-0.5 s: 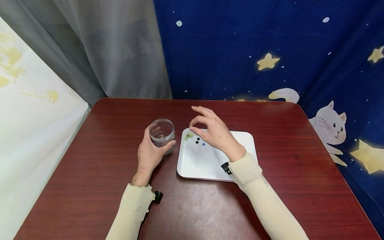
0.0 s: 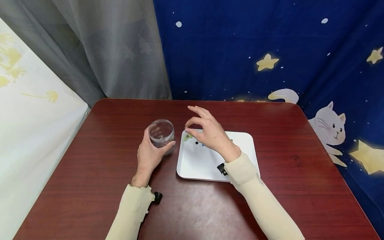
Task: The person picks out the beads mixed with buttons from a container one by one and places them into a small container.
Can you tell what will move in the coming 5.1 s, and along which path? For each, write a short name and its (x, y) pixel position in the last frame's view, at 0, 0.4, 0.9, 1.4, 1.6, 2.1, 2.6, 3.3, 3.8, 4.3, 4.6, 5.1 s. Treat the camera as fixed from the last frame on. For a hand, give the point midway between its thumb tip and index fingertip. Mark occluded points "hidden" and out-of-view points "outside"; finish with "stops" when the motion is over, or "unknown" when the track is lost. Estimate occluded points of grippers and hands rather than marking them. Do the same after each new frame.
small translucent bead: (185, 128) (182, 128) (179, 129) (176, 128) (175, 128) (173, 129) (169, 129) hidden hidden hidden hidden hidden
right hand: (182, 130) (179, 131) (176, 131) (173, 130) (172, 130) (169, 131) (165, 130) (164, 130) (168, 130) (178, 127) (182, 127) (183, 129)

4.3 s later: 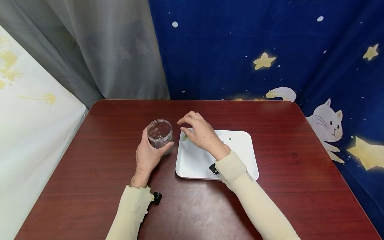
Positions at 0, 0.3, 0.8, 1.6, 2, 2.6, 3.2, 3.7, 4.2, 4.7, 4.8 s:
right hand: (176, 127) (180, 127) (181, 128) (183, 132) (184, 134) (186, 135) stops

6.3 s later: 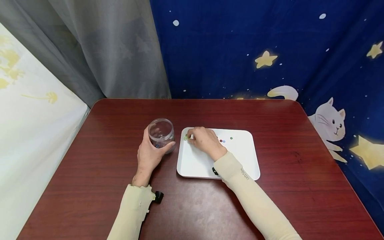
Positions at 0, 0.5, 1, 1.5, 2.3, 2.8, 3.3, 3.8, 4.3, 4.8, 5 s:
light green bead: (189, 137) (189, 138) (189, 138) (191, 138) (189, 138) (188, 135) (187, 131) (185, 129) (182, 129) stops
right hand: (184, 139) (185, 140) (185, 140) (186, 141) (185, 138) (185, 136) (183, 133) (181, 131) (178, 130) stops

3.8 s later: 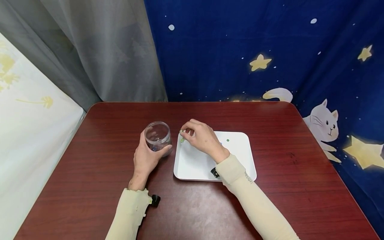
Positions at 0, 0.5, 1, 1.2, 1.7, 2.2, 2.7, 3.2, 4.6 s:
light green bead: (181, 131) (178, 131) (177, 132) (176, 132) (173, 131) (171, 131) (169, 131) (166, 131) hidden
right hand: (177, 133) (175, 133) (173, 133) (172, 133) (170, 133) (168, 132) (166, 133) (162, 134) (159, 134)

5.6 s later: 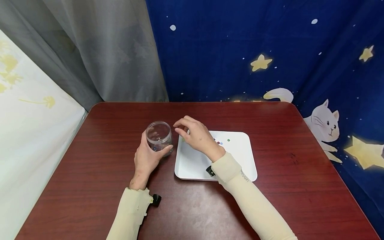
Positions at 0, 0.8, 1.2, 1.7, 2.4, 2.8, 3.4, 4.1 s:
right hand: (171, 129) (177, 129) (179, 133) (181, 138) (181, 140) (181, 140) (180, 141) (179, 143)

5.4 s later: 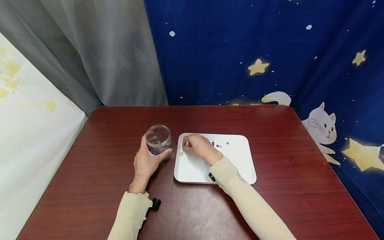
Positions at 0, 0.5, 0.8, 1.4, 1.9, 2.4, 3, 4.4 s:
olive green bead: (183, 147) (184, 147) (184, 145) (184, 143) (184, 139) (182, 137) (182, 134) (178, 129)
right hand: (180, 149) (180, 147) (181, 146) (181, 143) (180, 140) (179, 138) (178, 135) (175, 130)

